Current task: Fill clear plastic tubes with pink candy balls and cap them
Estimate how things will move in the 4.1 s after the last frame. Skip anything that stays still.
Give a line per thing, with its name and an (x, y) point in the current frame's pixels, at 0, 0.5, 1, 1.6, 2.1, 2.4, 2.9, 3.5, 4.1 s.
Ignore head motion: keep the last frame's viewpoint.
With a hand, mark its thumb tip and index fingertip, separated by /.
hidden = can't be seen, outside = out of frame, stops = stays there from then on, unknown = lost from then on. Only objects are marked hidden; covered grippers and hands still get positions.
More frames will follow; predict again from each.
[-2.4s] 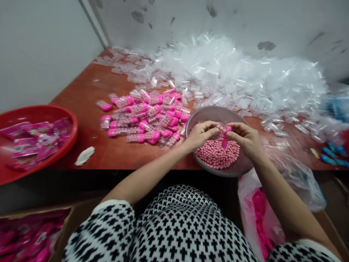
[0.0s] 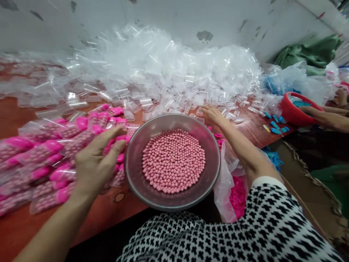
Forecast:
clear plastic tube: hidden (200, 113) (170, 153) (155, 151) (156, 153) (159, 155) (166, 158) (154, 162) (153, 167)
pink flip cap: hidden hidden hidden hidden hidden hidden (219, 128) (157, 159) hidden
left hand: (132, 143)/(130, 130) (155, 147)/(156, 140) (141, 155)/(148, 133) (149, 158)/(151, 141) (162, 156)/(157, 149) (166, 157)/(158, 148) (170, 159)/(167, 152) (156, 170)/(161, 156) (156, 172)/(163, 168)
right hand: (203, 114)/(199, 113) (202, 112)/(200, 109) (172, 155)/(172, 155) (160, 162)/(152, 146) (207, 125)/(204, 120) (219, 136)/(217, 132) (220, 131)/(211, 126) (159, 164)/(147, 154) (163, 168)/(145, 162)

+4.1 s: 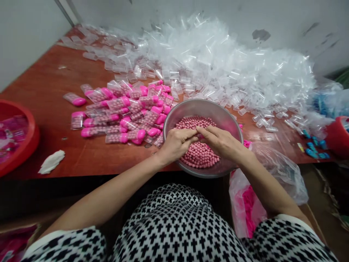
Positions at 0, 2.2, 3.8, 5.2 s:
clear plastic tube: hidden (237, 111) hidden (206, 129)
left hand: (201, 138)/(204, 138) (191, 119)/(192, 112) (186, 112)/(186, 106) (208, 134)/(205, 128)
right hand: (204, 138)/(193, 128) (233, 116)/(231, 113) (184, 136)/(177, 135) (208, 134)/(210, 130)

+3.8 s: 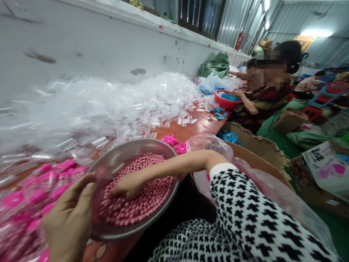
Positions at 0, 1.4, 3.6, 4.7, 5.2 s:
clear plastic tube: hidden (130, 176) (126, 178) (126, 183) (122, 190)
pink flip cap: hidden hidden (184, 135) (135, 172) (128, 180)
left hand: (94, 181)/(93, 174) (130, 182)/(132, 173) (130, 176)/(123, 176) (130, 189)/(132, 180) (127, 196)/(134, 186)
right hand: (125, 194)/(116, 202) (132, 180)/(135, 173) (182, 135)/(185, 136) (133, 181)/(129, 171) (128, 190)/(128, 175)

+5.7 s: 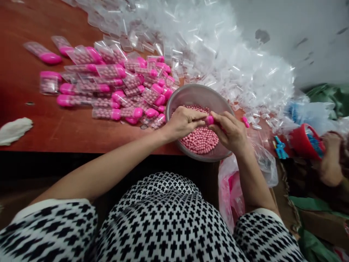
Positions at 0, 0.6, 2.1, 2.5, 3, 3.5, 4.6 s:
pink flip cap: (210, 120) (218, 114) hidden hidden hidden hidden hidden
clear plastic tube: hidden hidden hidden (236, 114) (185, 117) (207, 115) (212, 116)
left hand: (208, 124)/(209, 125) (210, 116)/(209, 110) unknown
right hand: (210, 126)/(207, 116) (230, 114)/(217, 108) (251, 116)/(257, 107) (236, 122)/(234, 111) (190, 121)/(186, 122) (205, 123)/(204, 110) (214, 124)/(213, 120)

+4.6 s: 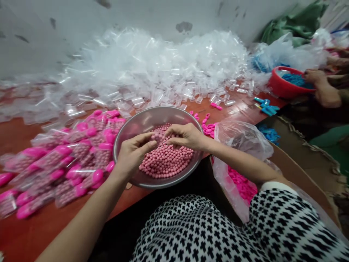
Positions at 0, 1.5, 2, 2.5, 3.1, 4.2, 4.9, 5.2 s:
clear plastic tube: (160, 137) (152, 139) (154, 147) (152, 145) (156, 151) hidden hidden hidden
pink flip cap: hidden (163, 128) (159, 144) (160, 137) (159, 144) hidden hidden hidden
clear plastic tube: hidden hidden hidden hidden hidden (184, 107) (155, 139) (142, 152)
left hand: (161, 142)/(157, 134) (154, 141)/(153, 133) (155, 150)/(154, 141) (150, 142)/(153, 137) (156, 150)/(159, 142) unknown
right hand: (166, 143)/(165, 139) (158, 133)/(155, 124) (157, 148)/(157, 143) (165, 152)/(154, 132) (154, 142)/(154, 147) (186, 109)/(183, 109) (156, 141)/(157, 142) (149, 161)/(144, 156)

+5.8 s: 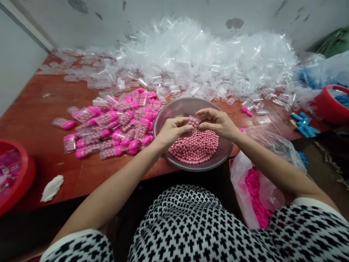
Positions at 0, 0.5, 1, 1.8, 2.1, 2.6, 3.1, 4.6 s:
clear plastic tube: (193, 124) (192, 125) (192, 126) (191, 125) (191, 127) (186, 134) (186, 127) hidden
pink flip cap: hidden hidden (236, 128) (198, 126) (196, 120) (190, 132) (195, 122) hidden
left hand: (197, 127)/(196, 122) (196, 124)/(191, 122) (197, 125)/(191, 122) (196, 126)/(195, 123) (190, 131)/(193, 126) (187, 134)/(192, 131) (186, 127)/(186, 119) (173, 120)/(174, 115)
right hand: (197, 129)/(195, 117) (240, 123)/(237, 122) (236, 126)/(235, 125) (198, 128)/(193, 117) (195, 127)/(193, 114) (187, 137)/(192, 136) (203, 127)/(202, 118) unknown

